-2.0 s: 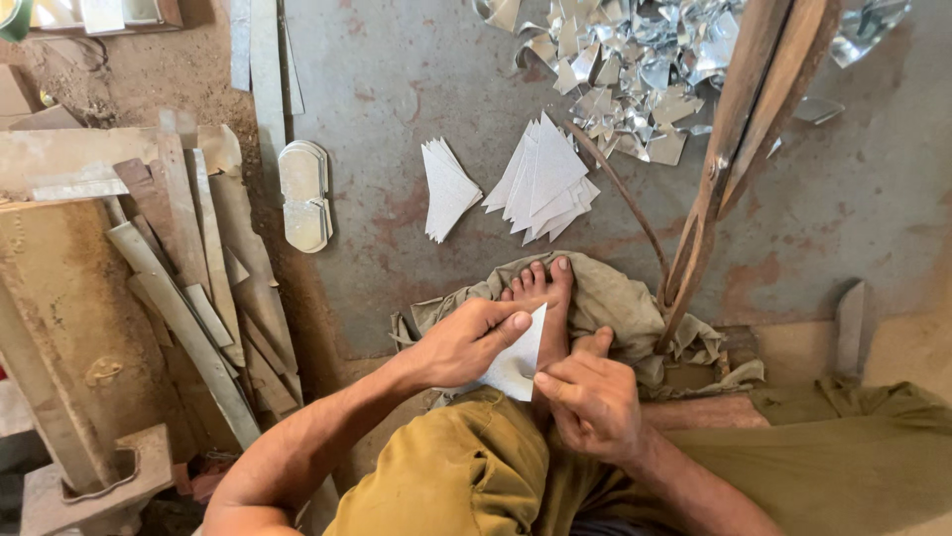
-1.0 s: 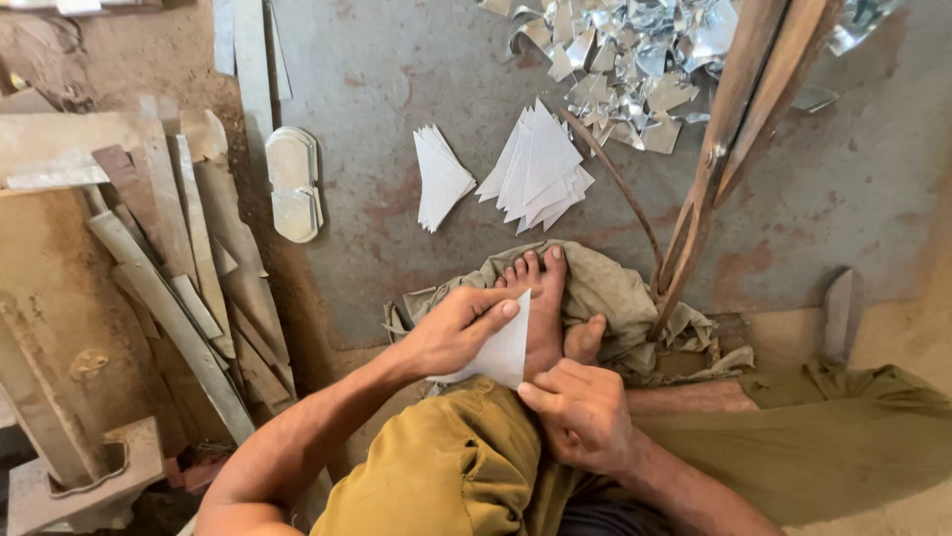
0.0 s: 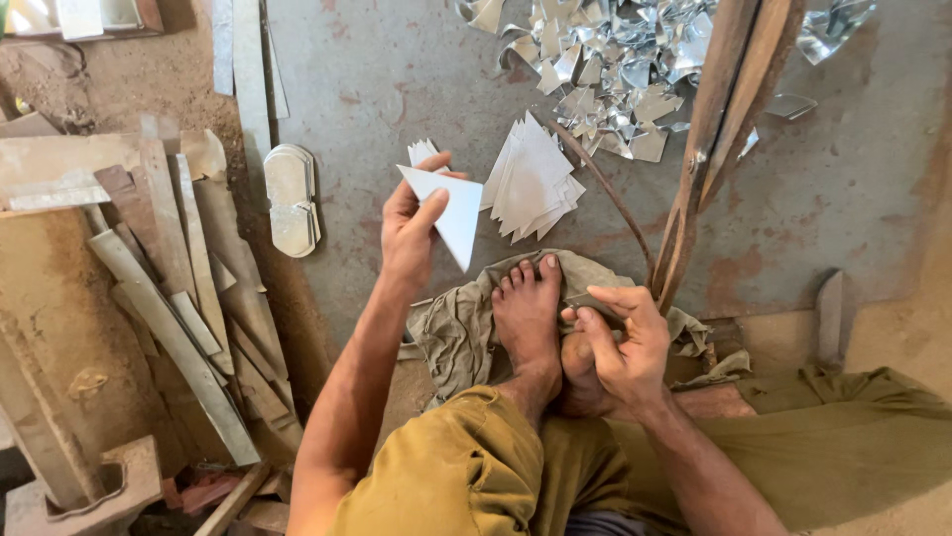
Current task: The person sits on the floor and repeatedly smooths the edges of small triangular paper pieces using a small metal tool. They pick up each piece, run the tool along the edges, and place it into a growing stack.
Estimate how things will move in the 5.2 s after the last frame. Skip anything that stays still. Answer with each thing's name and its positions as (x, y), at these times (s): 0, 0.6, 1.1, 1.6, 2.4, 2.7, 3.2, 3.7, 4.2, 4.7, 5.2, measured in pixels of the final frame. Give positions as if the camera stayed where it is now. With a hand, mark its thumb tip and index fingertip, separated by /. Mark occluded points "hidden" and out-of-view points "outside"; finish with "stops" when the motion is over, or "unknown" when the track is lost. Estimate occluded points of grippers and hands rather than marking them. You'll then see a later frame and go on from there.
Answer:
small dark metal tool: (595, 311) (545, 282) (551, 278) (552, 261) (566, 251) (548, 272) (545, 256) (523, 294) (590, 239) (544, 268) (519, 300)
white triangular piece: (452, 207) (518, 255) (516, 262) (518, 254) (526, 249) (522, 248) (524, 233) (515, 228) (524, 241) (519, 238) (513, 229)
left hand: (451, 180)/(449, 139) (480, 204)/(503, 155) (467, 217)/(496, 167) (469, 204)/(484, 151) (488, 194)/(501, 146) (484, 198)/(499, 151) (473, 184)/(493, 140) (464, 192)/(478, 148) (474, 199)/(489, 147) (470, 194)/(483, 150) (459, 193)/(466, 149)
right hand: (585, 312)/(595, 292) (549, 290)/(556, 284) (561, 275)/(567, 267) (562, 266)/(573, 259) (570, 258)/(579, 259) (559, 272)/(563, 272) (562, 268)/(564, 264) (537, 291)/(536, 292) (581, 242)/(596, 228) (555, 265)/(555, 253) (535, 303)/(533, 300)

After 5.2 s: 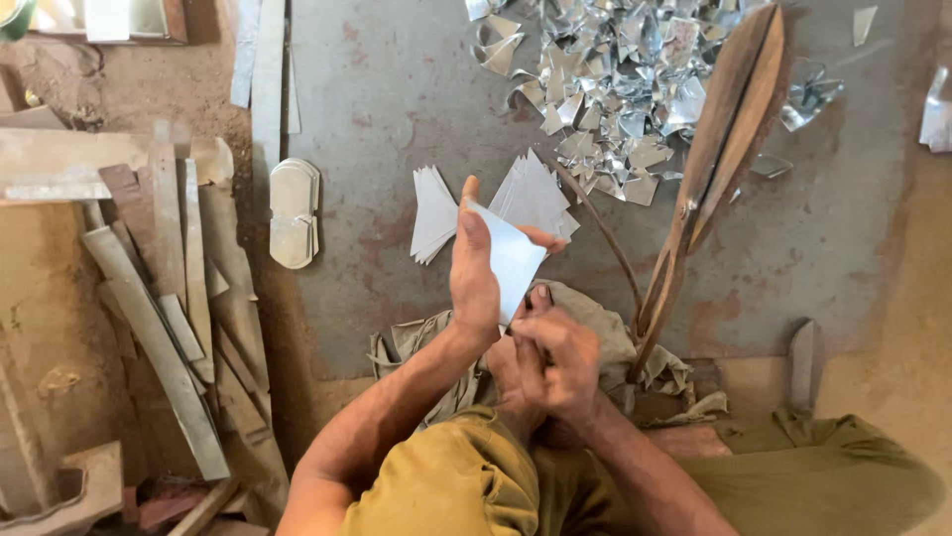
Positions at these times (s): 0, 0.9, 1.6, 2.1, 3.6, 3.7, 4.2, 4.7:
small dark metal tool: (513, 328) (521, 383) hidden hidden (560, 314) (564, 303) (515, 315) (528, 307)
white triangular piece: (512, 259) (501, 381) (498, 380) (491, 381) (547, 212) stops
white triangular piece: (433, 213) (433, 213) (433, 213) (433, 213) (500, 278) (510, 288) (515, 271) (509, 267)
left hand: (465, 222)/(472, 181) (515, 350)/(536, 317) (505, 349)/(523, 319) (494, 351)/(509, 329) (500, 253)/(521, 220) (505, 257)/(526, 228) (470, 217)/(507, 189) (466, 216)/(488, 174)
right hand: (529, 332)/(528, 329) (535, 375)/(528, 368) (531, 382)/(519, 374) (532, 378)/(519, 368) (552, 316)/(566, 293) (551, 304)/(565, 284) (535, 309)/(541, 301) (533, 309)/(537, 284)

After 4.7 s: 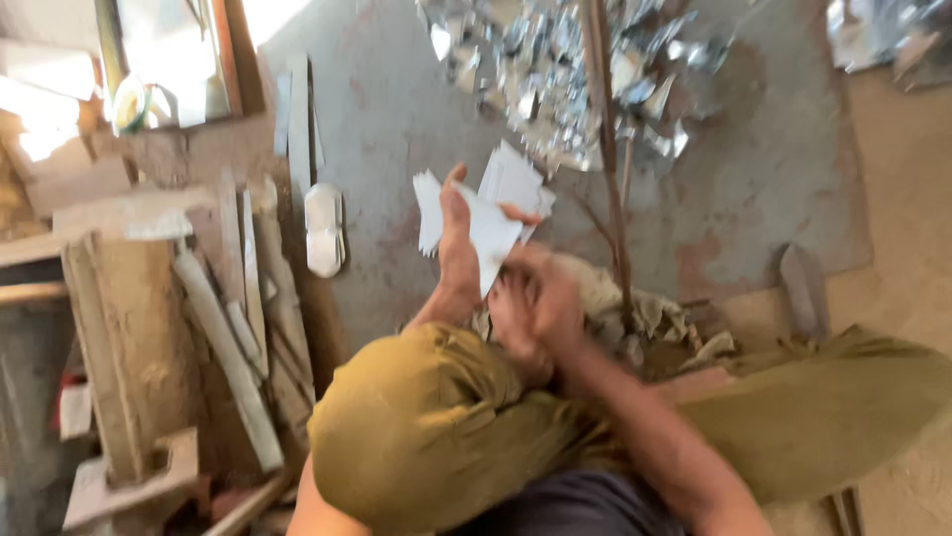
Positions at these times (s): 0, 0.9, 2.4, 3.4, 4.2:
small dark metal tool: (509, 265) (513, 262) (546, 280) (507, 325) (510, 316)
white triangular piece: (491, 238) (489, 243) (488, 235) (490, 325) (491, 323)
left hand: (447, 199)/(468, 172) (440, 209)/(466, 180) (473, 197)/(477, 190) (497, 301)/(509, 279) (497, 299)/(509, 277)
right hand: (514, 268)/(512, 244) (518, 269)/(514, 250) (540, 288)/(547, 264) (517, 312)/(511, 306) (517, 317)/(508, 308)

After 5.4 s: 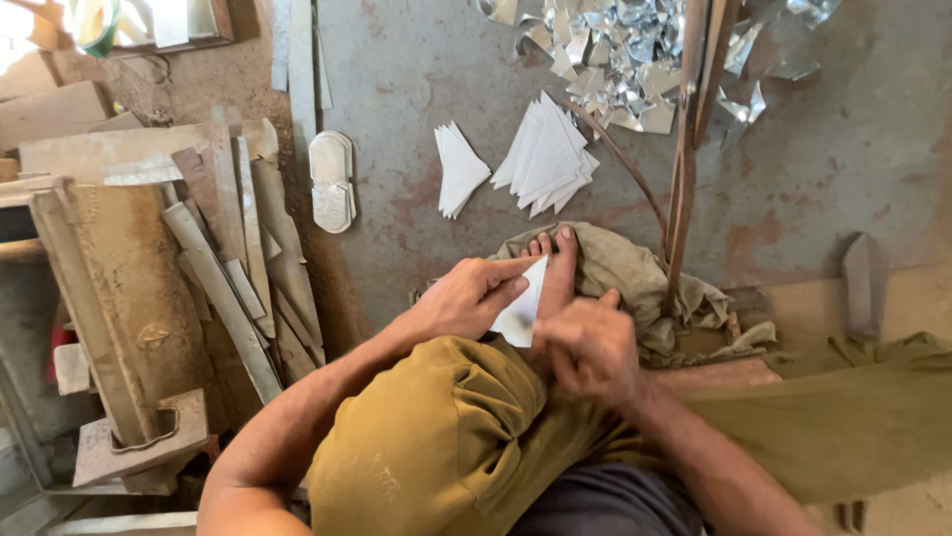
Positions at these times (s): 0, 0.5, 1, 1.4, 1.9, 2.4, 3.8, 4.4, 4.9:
small dark metal tool: (533, 329) (525, 346) (532, 320) (652, 276) (647, 299) (641, 278) (583, 227) (597, 240) (591, 232)
white triangular piece: (521, 305) (515, 307) (514, 311) (525, 220) (517, 149) (547, 150) (553, 137) stops
white triangular piece: (460, 170) (460, 170) (460, 170) (460, 170) (460, 170) (460, 170) (485, 161) (450, 148) (525, 197)
left hand: (525, 283)/(541, 255) (521, 285)/(534, 260) (518, 286)/(533, 262) (530, 183)/(549, 162) (517, 151)/(492, 109) (573, 145)/(545, 139) (491, 113)/(478, 53) (459, 118)/(424, 74) (519, 172)/(518, 101)
right hand: (553, 330)/(540, 325) (552, 342)/(537, 336) (559, 317)/(543, 314) (641, 279)/(657, 261) (636, 296)/(650, 277) (629, 276)/(640, 254) (573, 234)/(578, 208) (591, 241)/(596, 219) (577, 226)/(588, 204)

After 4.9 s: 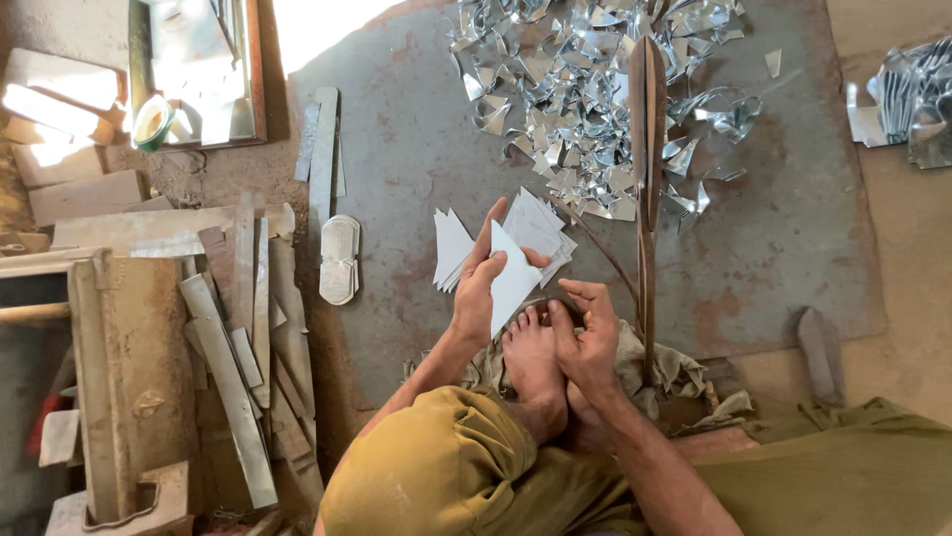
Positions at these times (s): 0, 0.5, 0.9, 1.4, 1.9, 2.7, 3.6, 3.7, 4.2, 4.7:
small dark metal tool: (570, 308) (531, 295) (518, 322) (540, 292) (571, 287) (531, 306) (519, 330) (538, 341) (531, 334) (524, 359)
white triangular piece: (510, 275) (511, 275) (512, 268) (516, 273) (515, 276) (515, 273) (510, 269) (502, 271) (509, 360) (505, 361)
left hand: (505, 255)/(503, 199) (465, 241)/(474, 198) (467, 244)/(469, 206) (469, 238)/(468, 201) (476, 240)/(477, 195) (470, 243)/(475, 201) (456, 237)/(468, 202) (460, 231)/(475, 209) (505, 337)/(521, 308) (507, 339)/(520, 313)
right hand: (557, 304)/(565, 284) (534, 311)/(541, 297) (535, 310)/(539, 299) (542, 306)/(544, 292) (566, 290)/(581, 278) (550, 294)/(554, 295) (521, 339)/(526, 325) (533, 343)/(540, 326) (536, 339)/(538, 324) (526, 345)/(524, 341)

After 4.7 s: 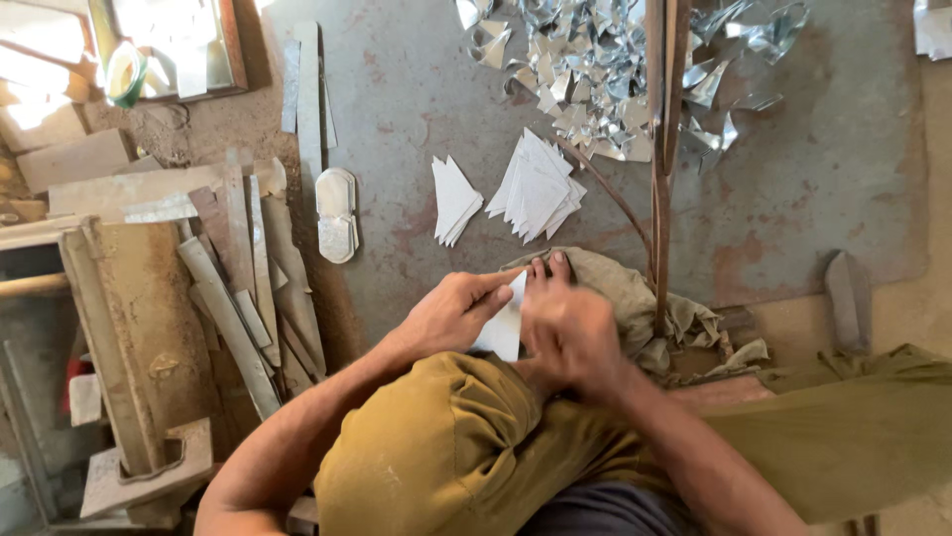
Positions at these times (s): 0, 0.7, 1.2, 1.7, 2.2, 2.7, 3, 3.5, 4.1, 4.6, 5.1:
small dark metal tool: (530, 313) (518, 355) (517, 365) (646, 326) (595, 284) (523, 263) (521, 266) (546, 230) (543, 289) (549, 272) (530, 340)
white triangular piece: (503, 325) (504, 320) (510, 310) (544, 180) stops
white triangular piece: (454, 198) (454, 198) (454, 198) (457, 185) (474, 218) (515, 226) (517, 221) (518, 227) (518, 224) (511, 322) (511, 323)
left hand: (512, 293)/(526, 265) (511, 295)/(526, 267) (517, 277)/(530, 272) (485, 197)/(426, 140) (473, 200)/(463, 136) (479, 174)/(487, 130) (473, 172)/(476, 136) (465, 170)/(471, 136) (488, 174)/(495, 153) (514, 291)/(530, 263) (519, 296)/(538, 268)
right hand: (532, 299)/(529, 296) (530, 348)/(526, 334) (547, 385)/(532, 373) (637, 328)/(646, 309) (586, 289)/(592, 269) (542, 254)/(547, 239) (542, 255)/(551, 244) (542, 245)/(553, 231) (538, 295)/(543, 275) (550, 284)/(554, 271) (545, 326)/(538, 324)

